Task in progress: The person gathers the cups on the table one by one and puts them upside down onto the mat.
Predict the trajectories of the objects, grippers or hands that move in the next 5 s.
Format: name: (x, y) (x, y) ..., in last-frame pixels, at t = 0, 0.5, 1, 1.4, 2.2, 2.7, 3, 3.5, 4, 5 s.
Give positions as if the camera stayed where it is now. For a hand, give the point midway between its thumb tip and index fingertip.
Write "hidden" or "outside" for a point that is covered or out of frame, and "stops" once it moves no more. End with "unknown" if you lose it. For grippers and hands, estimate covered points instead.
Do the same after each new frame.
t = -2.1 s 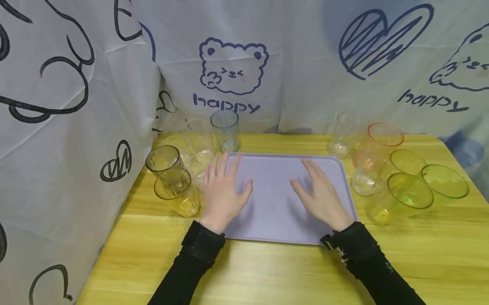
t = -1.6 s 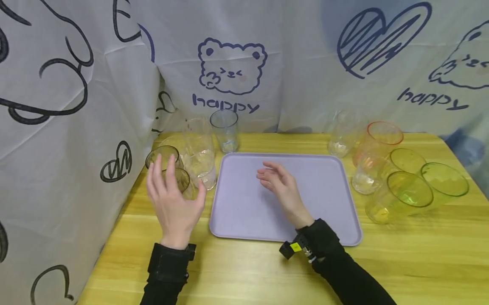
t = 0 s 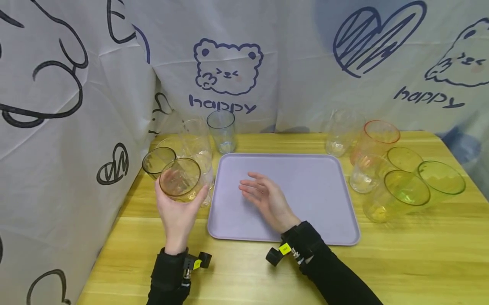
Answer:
light amber transparent cup: (183, 183) (234, 162) (264, 160) (272, 162) (285, 160) (290, 164) (290, 169) (288, 174) (287, 176) (240, 158)
left hand: (192, 176) (234, 155) (255, 154) (260, 157) (262, 155) (271, 164) (278, 169) (281, 172) (281, 175) (241, 155)
right hand: (251, 174) (281, 166) (292, 159) (292, 156) (303, 153) (303, 155) (295, 160) (288, 166) (281, 169) (299, 163)

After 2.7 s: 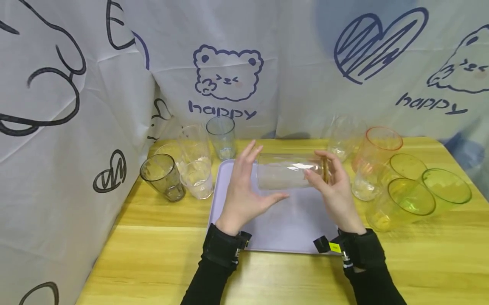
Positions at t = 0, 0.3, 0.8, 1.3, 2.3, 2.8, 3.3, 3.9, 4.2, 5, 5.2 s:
light amber transparent cup: (291, 171) (291, 176) (289, 182) (288, 183) (240, 164) (234, 163) stops
left hand: (272, 171) (279, 176) (282, 179) (282, 182) (241, 161) (234, 161) (229, 160) (227, 158) (233, 158) (218, 167) (200, 165)
right hand: (304, 162) (296, 167) (289, 173) (282, 176) (300, 169) (296, 170) (296, 172) (296, 173) (295, 173) (266, 181) (251, 185)

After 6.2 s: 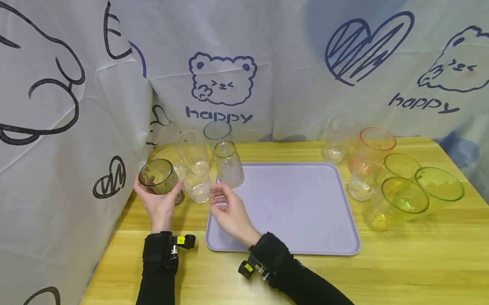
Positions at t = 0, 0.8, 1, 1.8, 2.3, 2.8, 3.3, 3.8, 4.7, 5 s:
dark gray transparent cup: (162, 181) (160, 183) (166, 182) (239, 168) (258, 172) (269, 175) (276, 175) (286, 177) stops
left hand: (163, 175) (166, 176) (173, 175) (241, 162) (258, 165) (264, 166) (254, 163) (268, 178) stops
right hand: (212, 196) (225, 191) (232, 189) (273, 180) (274, 183) (276, 184) (282, 181) (292, 182) (292, 184) (302, 170)

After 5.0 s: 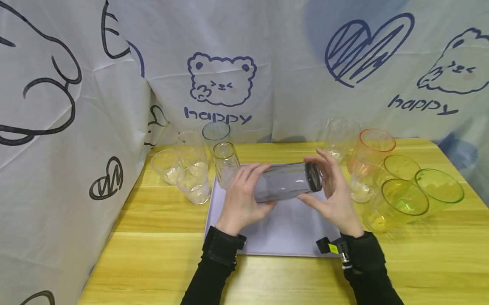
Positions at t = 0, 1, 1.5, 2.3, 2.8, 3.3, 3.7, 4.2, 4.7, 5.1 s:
dark gray transparent cup: (284, 182) (295, 182) (286, 177) (257, 164) stops
left hand: (270, 182) (285, 193) (257, 173) (225, 155) (226, 158) (227, 157) (228, 157) (235, 155) (266, 168) (287, 177)
right hand: (302, 172) (294, 171) (283, 165) (252, 154) (250, 157) (253, 162) (253, 162) (269, 157) (299, 164) (317, 170)

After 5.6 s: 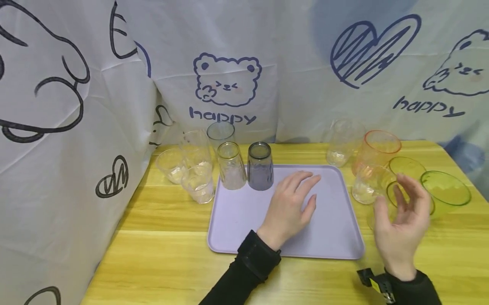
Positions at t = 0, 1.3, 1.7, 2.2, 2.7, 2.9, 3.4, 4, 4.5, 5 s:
large yellow transparent cup: (400, 207) (397, 207) (394, 206) (389, 198) (355, 175) (342, 171) (334, 174) (322, 179) (312, 175) (290, 177)
left hand: (311, 185) (322, 195) (320, 195) (310, 184) (295, 173) (293, 176) (301, 182) (304, 185) (293, 180) (279, 175)
right hand: (383, 185) (393, 195) (385, 192) (379, 188) (353, 165) (343, 161) (340, 160) (328, 163) (331, 163) (313, 174)

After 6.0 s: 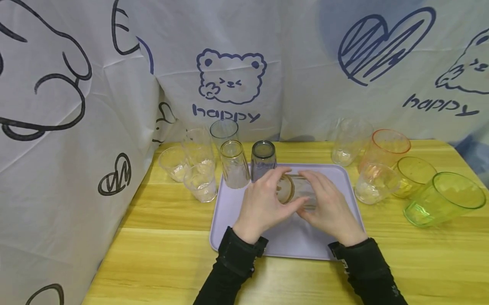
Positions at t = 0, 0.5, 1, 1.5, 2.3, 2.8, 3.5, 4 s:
large yellow transparent cup: (296, 190) (309, 177) (303, 160) (296, 166) stops
left hand: (295, 182) (273, 166) (259, 156) unknown
right hand: (295, 189) (300, 178) (294, 162) (289, 165) (291, 167) (290, 169) (298, 165) (314, 167)

